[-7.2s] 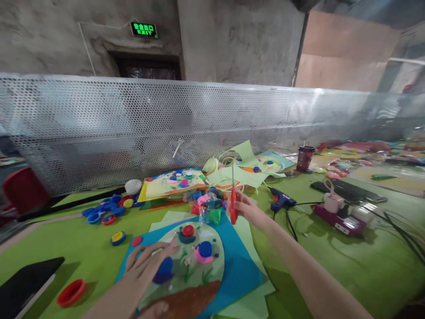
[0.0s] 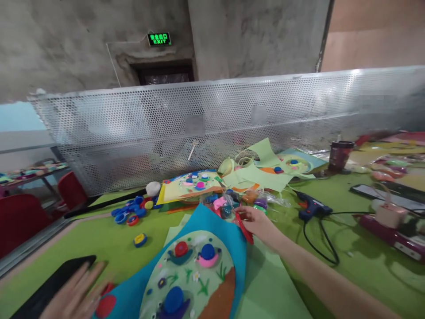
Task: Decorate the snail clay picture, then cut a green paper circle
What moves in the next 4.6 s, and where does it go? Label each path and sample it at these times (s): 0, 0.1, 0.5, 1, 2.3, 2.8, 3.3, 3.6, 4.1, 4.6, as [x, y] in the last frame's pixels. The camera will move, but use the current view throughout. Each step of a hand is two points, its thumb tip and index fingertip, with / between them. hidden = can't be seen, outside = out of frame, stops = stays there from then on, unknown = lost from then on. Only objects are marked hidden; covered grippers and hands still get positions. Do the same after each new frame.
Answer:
red-handled scissors: [242, 223] [239, 223] [240, 227] [238, 230] [239, 238] [239, 238] [242, 234] [243, 232] [218, 221] [182, 207]
snail clay picture on blue paper: [189, 276] [189, 276] [192, 277] [166, 279] [164, 279] [166, 281] [167, 280] [167, 280] [173, 281] [177, 277]
right hand: [233, 222]/[232, 212] [233, 222]/[232, 213] [231, 223]/[240, 215] [229, 222]/[237, 224] [231, 238]/[234, 236] [228, 239]/[236, 233] unknown

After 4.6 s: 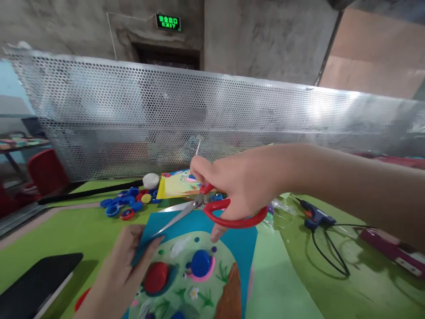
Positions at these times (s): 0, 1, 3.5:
red-handled scissors: [216, 206] [207, 208] [254, 210]
snail clay picture on blue paper: [186, 284] [187, 291] [217, 275]
left hand: [159, 237]/[152, 234] [156, 239]/[150, 239] [128, 314]/[126, 283]
right hand: [216, 224]/[195, 178] [203, 222]/[196, 189] [247, 212]/[247, 202]

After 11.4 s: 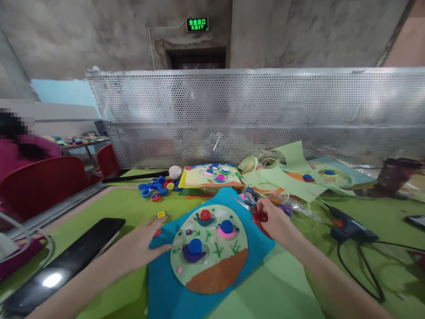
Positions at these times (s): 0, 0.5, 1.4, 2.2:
red-handled scissors: [258, 215] [279, 204] [283, 201] [282, 199]
snail clay picture on blue paper: [209, 248] [217, 228] [218, 211] [208, 186]
left hand: [170, 242]/[167, 218] [177, 220]/[175, 207] [200, 175]/[196, 175] [203, 162]/[202, 157]
right hand: [257, 219]/[262, 213] [266, 201]/[282, 196] [267, 197]/[280, 195] [269, 187]/[273, 193]

